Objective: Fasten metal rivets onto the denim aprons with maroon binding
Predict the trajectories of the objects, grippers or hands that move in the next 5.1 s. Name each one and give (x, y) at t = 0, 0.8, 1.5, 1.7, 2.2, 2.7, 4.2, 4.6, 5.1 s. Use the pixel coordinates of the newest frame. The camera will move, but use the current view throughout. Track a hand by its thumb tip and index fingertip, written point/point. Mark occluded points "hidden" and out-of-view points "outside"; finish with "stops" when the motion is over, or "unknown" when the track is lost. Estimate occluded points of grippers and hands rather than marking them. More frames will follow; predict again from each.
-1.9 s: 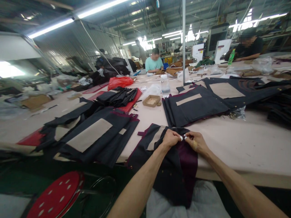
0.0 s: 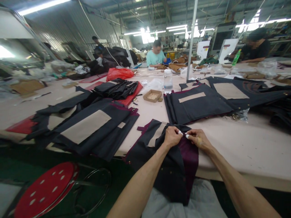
left hand: (181, 135)/(180, 134) (180, 134)/(180, 134) (180, 136)/(180, 135) (181, 137)/(180, 136) (181, 137)/(180, 136) (180, 139)/(180, 138) (179, 136)/(179, 133) (177, 133)/(175, 132) (173, 132)/(171, 132)
right hand: (187, 137)/(186, 136) (187, 137)/(186, 137) (186, 138)/(185, 139) (186, 138)/(185, 139) (185, 138)/(184, 138) (184, 139)/(184, 139) (183, 136)/(183, 133) (181, 136)/(178, 133) (181, 136)/(178, 133)

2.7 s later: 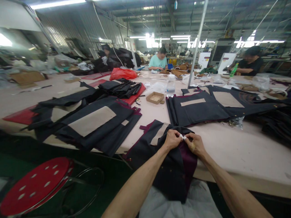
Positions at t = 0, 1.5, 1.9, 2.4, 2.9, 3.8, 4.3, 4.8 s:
dark denim apron with maroon binding: (165, 159) (167, 156) (168, 157) (167, 157) (168, 156) (167, 154) (167, 152) (163, 150)
left hand: (182, 138)/(181, 137) (181, 135)/(181, 133) (179, 133)/(177, 132) (175, 131)/(174, 131) (176, 138)/(179, 127) (175, 131)/(176, 129) (175, 131)/(175, 128) unknown
right hand: (186, 138)/(185, 139) (185, 136)/(185, 133) (183, 136)/(180, 133) (183, 136)/(180, 133) (184, 134)/(181, 131) (181, 133)/(179, 132) (180, 132)/(179, 132) (180, 131)/(179, 130)

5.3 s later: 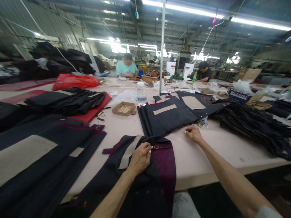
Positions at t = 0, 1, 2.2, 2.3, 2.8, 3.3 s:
dark denim apron with maroon binding: (139, 173) (144, 185) (141, 190) (142, 189) (143, 182) (141, 187)
left hand: (148, 151)/(155, 148) (149, 156)/(156, 152) (147, 159)/(152, 156) (147, 159)/(152, 156) (147, 158)/(152, 154) (150, 159)/(152, 155)
right hand: (186, 132)/(184, 132) (187, 131)/(186, 130) (156, 151)/(154, 152) (156, 150)/(154, 151) (156, 149)/(156, 148) (165, 154)/(165, 147)

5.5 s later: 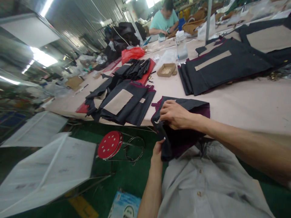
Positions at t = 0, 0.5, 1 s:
dark denim apron with maroon binding: (180, 126) (178, 132) (176, 125)
right hand: (168, 123)/(167, 121) (156, 127)/(154, 124) (199, 136)/(187, 126)

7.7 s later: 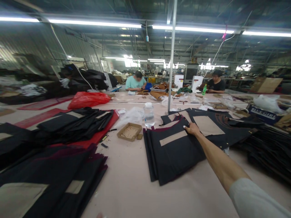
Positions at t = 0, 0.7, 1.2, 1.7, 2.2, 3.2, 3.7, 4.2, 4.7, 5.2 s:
dark denim apron with maroon binding: (180, 148) (179, 148) (182, 149) (188, 159) (192, 171) (201, 174) hidden outside outside outside
right hand: (185, 128)/(189, 126) (187, 128)/(188, 128) (192, 122)/(193, 123) (217, 143)/(213, 142) (219, 160)/(216, 160) outside/(286, 210) outside outside outside (178, 209)/(168, 192)

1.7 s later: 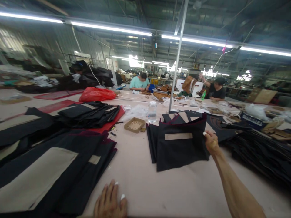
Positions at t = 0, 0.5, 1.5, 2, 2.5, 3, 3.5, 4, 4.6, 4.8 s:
dark denim apron with maroon binding: (182, 144) (183, 147) (188, 140) (186, 157) outside outside outside outside outside (172, 217)
stack of dark denim aprons: (156, 141) (156, 141) (156, 141) (156, 141) (156, 141) (156, 141) (156, 141) (178, 135) (176, 133) (176, 133)
left hand: (122, 199)/(118, 183) (133, 184)/(123, 176) (197, 91)/(195, 93) (238, 70)/(259, 61) unknown
right hand: (205, 134)/(202, 134) (203, 143)/(201, 144) (241, 177)/(241, 173) (210, 191)/(203, 179) (213, 214)/(205, 199) (206, 199)/(204, 182) (172, 178)/(165, 167) (173, 163)/(169, 153) (165, 152)/(163, 150) (171, 155)/(168, 152)

